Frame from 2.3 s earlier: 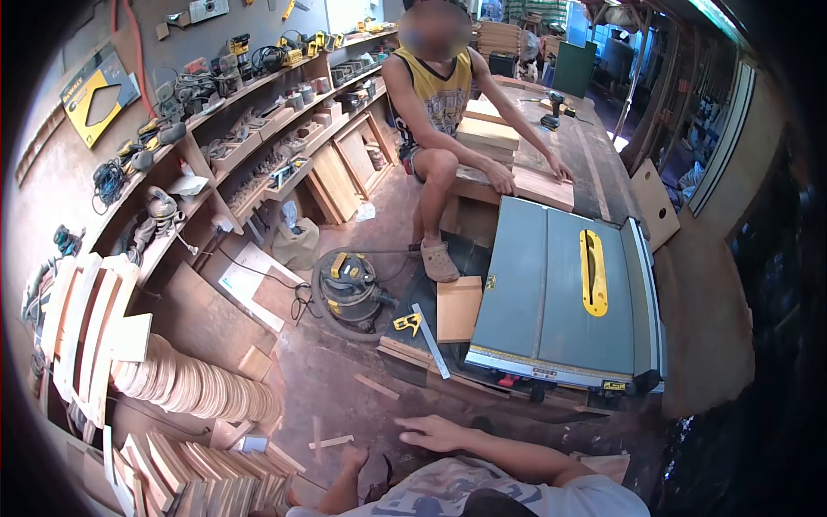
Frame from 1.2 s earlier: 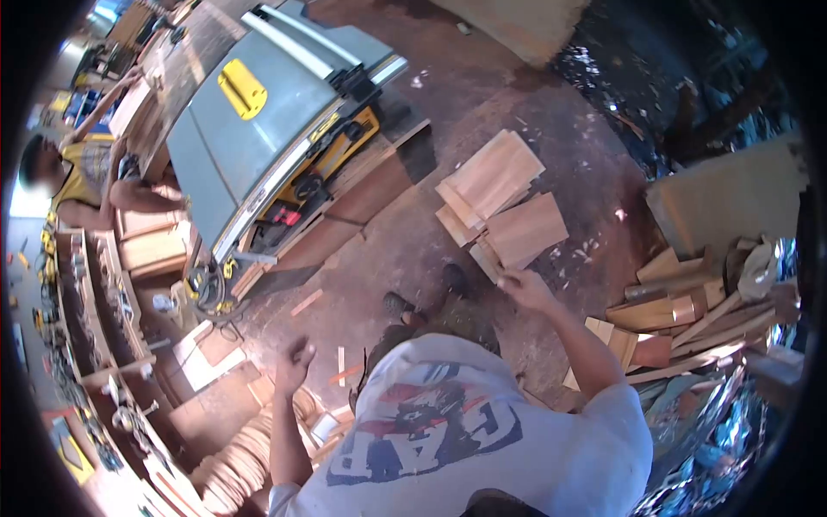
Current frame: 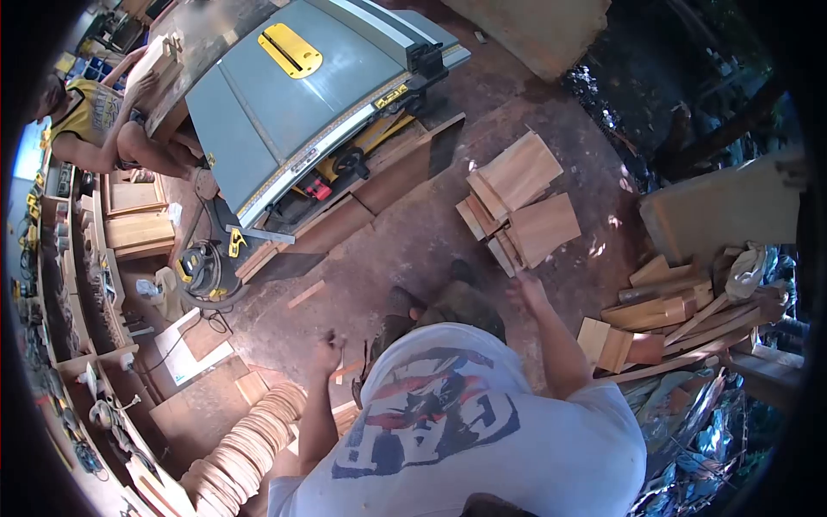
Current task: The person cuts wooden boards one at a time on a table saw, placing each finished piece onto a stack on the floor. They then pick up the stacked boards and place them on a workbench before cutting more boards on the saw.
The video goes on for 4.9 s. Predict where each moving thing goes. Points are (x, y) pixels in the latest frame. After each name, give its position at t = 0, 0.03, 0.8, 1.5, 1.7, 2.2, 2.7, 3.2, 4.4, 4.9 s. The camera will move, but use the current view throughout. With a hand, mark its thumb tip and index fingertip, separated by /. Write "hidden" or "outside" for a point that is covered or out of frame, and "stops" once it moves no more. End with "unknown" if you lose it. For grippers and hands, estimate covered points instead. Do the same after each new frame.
reddish wooden board: (518, 172) (518, 172) (520, 171) (506, 187) (455, 176) (515, 113) (400, 88) (371, 89) (356, 69) (358, 74)
left hand: (344, 338)/(330, 331) (351, 337)/(338, 329) (386, 363)/(367, 368) (396, 215)/(378, 197) (373, 184)/(360, 159) (387, 63)/(365, 47) (368, 132)/(341, 117) (390, 147)/(339, 110) (363, 111)/(325, 99) (355, 117)/(331, 110)
right hand: (519, 272)/(517, 277) (518, 263)/(515, 270) (506, 191)/(502, 197) (550, 223)/(538, 214) (519, 215)/(500, 197) (555, 180)/(547, 145) (471, 113)/(451, 108) (428, 100)/(415, 107) (410, 83)/(406, 97) (406, 89)/(411, 105)

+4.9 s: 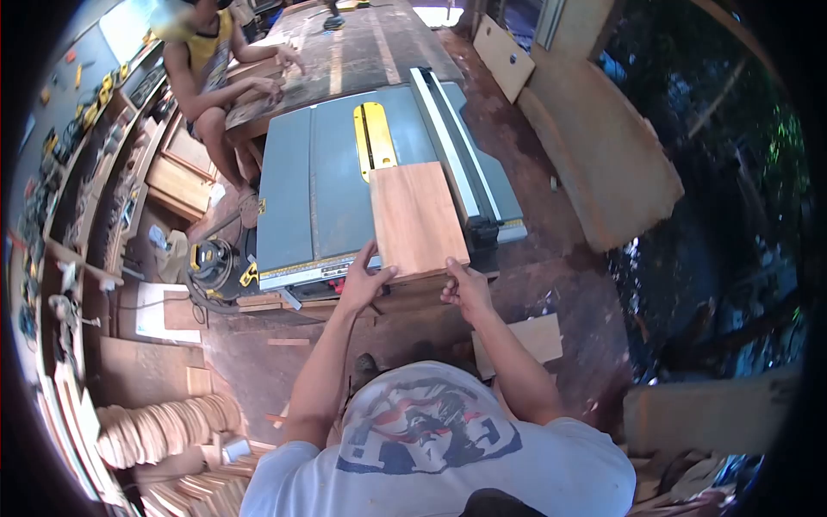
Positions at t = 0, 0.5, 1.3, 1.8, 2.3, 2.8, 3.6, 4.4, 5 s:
reddish wooden board: (417, 220) (393, 250) (446, 227) (429, 231) (416, 213) (404, 207) (377, 223) (366, 210) (356, 187)
left hand: (393, 267)/(378, 242) (347, 283)/(351, 269) (454, 304)/(430, 253) (412, 307)/(380, 241) (400, 285)/(376, 224) (388, 280)/(364, 234) (313, 286)/(335, 289) (312, 296)/(329, 298) (304, 304)/(327, 309)
right hand: (449, 260)/(448, 273) (425, 316)/(434, 299) (416, 301)/(430, 273) (443, 283)/(431, 266) (438, 288)/(434, 252) (441, 252)/(423, 209) (443, 268)/(423, 226) (444, 260)/(419, 207) (433, 234)/(410, 182)

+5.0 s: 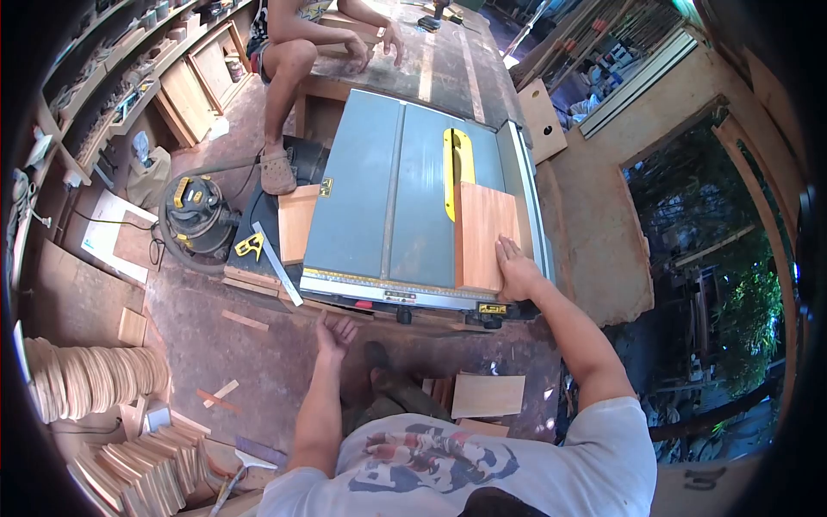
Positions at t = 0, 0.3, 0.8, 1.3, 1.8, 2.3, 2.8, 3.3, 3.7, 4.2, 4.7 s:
reddish wooden board: (487, 238) (486, 224) (484, 196) (482, 172) (477, 154) (470, 136) (474, 106) (477, 93) (452, 84) stops
left hand: (323, 309)/(337, 318) (327, 302)/(348, 311) (330, 301)/(356, 306) (331, 305)/(352, 298) (332, 298)/(353, 293) (330, 291)/(353, 283) (267, 423)/(262, 428) (275, 407)/(274, 411) (278, 391)/(270, 393) (255, 390)/(256, 391) (279, 437)/(265, 427)

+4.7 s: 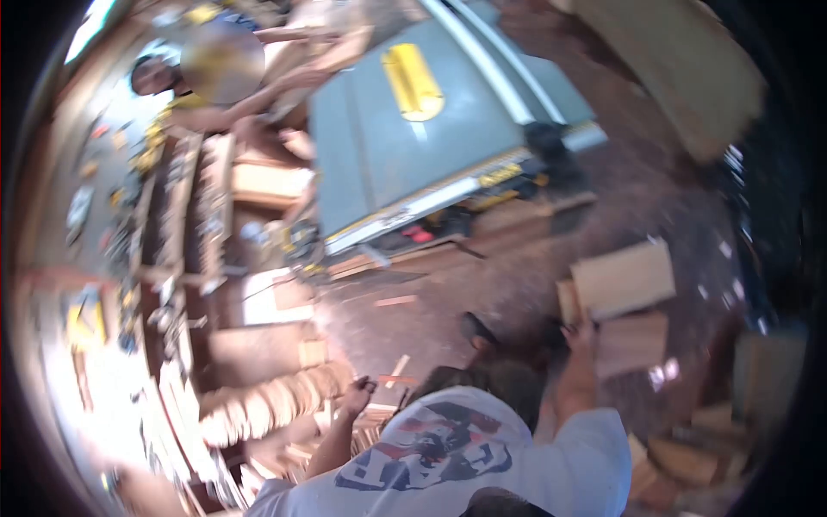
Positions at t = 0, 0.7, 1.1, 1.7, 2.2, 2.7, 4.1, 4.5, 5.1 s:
long pale wooden board: (623, 279) (651, 294) (614, 343) (404, 352) (368, 272) (480, 184) (499, 174) (493, 167) (465, 139)
left hand: (374, 382)/(369, 377) (423, 406)/(412, 396) (522, 358)/(527, 329) (348, 346)/(381, 304) (315, 334)/(324, 278) (449, 220)/(422, 177) (387, 243)/(414, 234) (398, 241)/(407, 231) (451, 239)/(417, 175)
right hand: (589, 308)/(579, 312) (646, 332)/(650, 326) (622, 448)/(643, 436) (412, 467)/(392, 465) (418, 388)/(434, 346) (521, 248)/(517, 230) (517, 251)/(496, 211) (514, 235)/(493, 194) (498, 201)/(472, 159)

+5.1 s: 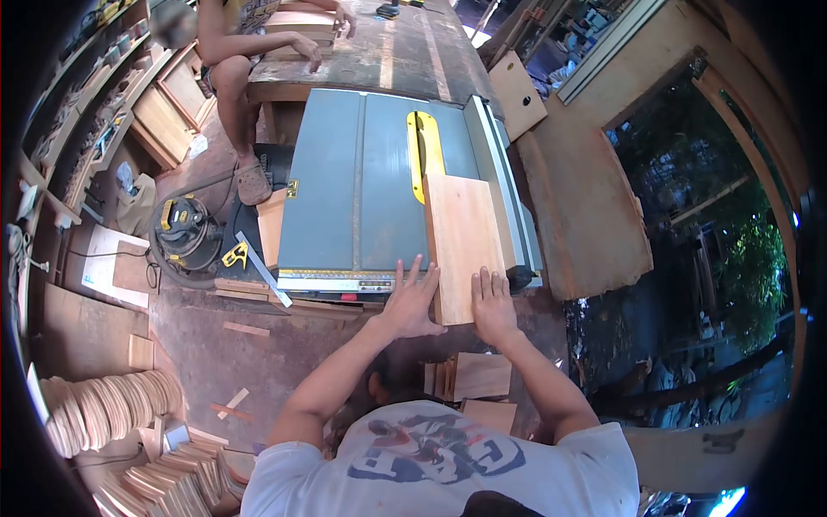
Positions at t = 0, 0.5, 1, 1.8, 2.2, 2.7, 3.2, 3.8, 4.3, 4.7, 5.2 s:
long pale wooden board: (465, 248) (461, 223) (450, 201) (435, 174) (428, 159) (431, 141) (424, 125) (425, 81) (425, 73) stops
left hand: (441, 331)/(434, 266) (439, 308)/(431, 245) (435, 282)/(427, 234) (366, 327)/(362, 317) (347, 299)/(357, 298) (339, 302)/(345, 295) (341, 303)/(341, 304) (325, 338)/(327, 335) (282, 386)/(282, 383) (266, 353)/(263, 345) (296, 394)/(289, 382)
right hand: (481, 312)/(479, 275) (480, 296)/(477, 254) (482, 276)/(475, 230) (475, 243)/(467, 197) (472, 226)/(464, 181) (470, 208)/(461, 164) (465, 189)/(457, 148) (452, 124)/(450, 113) (491, 126)/(485, 113) (532, 377)/(541, 371) (463, 425)/(459, 430)

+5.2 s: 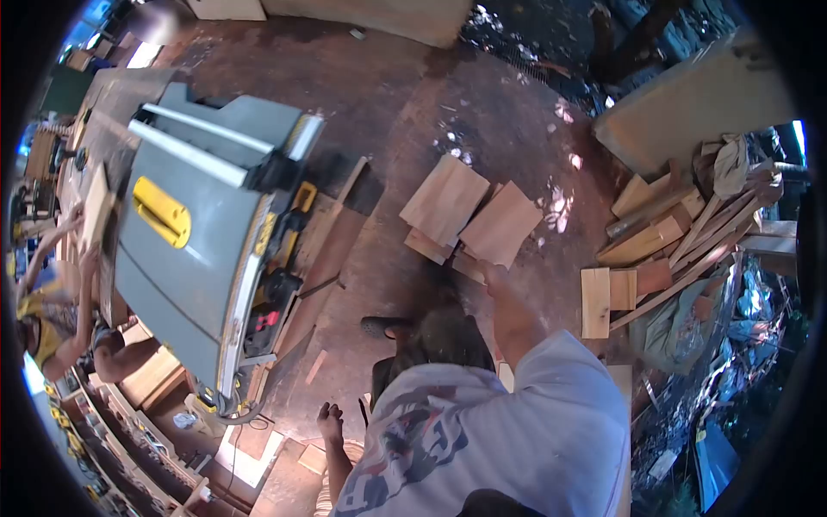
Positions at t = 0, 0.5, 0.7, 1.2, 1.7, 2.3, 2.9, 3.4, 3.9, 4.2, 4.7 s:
wide reddish wooden board: (501, 224) (501, 221) (501, 219) (520, 210) (306, 320) (223, 258) (210, 235) (219, 235) (210, 238) (202, 235) (189, 222)
left hand: (335, 408)/(328, 402) (381, 406)/(369, 399) (378, 399)/(364, 391) (378, 391)/(362, 382) (374, 393)/(286, 352) (282, 313)/(222, 295) (265, 333)/(258, 320) (257, 341)/(268, 321) (262, 332)/(269, 320) (252, 346)/(234, 335) (276, 342)/(270, 332)
right hand: (479, 263)/(485, 267) (488, 250)/(489, 255) (486, 251)/(486, 252) (529, 237)/(523, 240) (429, 300)/(411, 272) (289, 241)/(296, 219) (260, 237)/(218, 226) (274, 240)/(225, 227) (261, 241)/(218, 227) (248, 234)/(209, 220) (231, 223)/(197, 208)

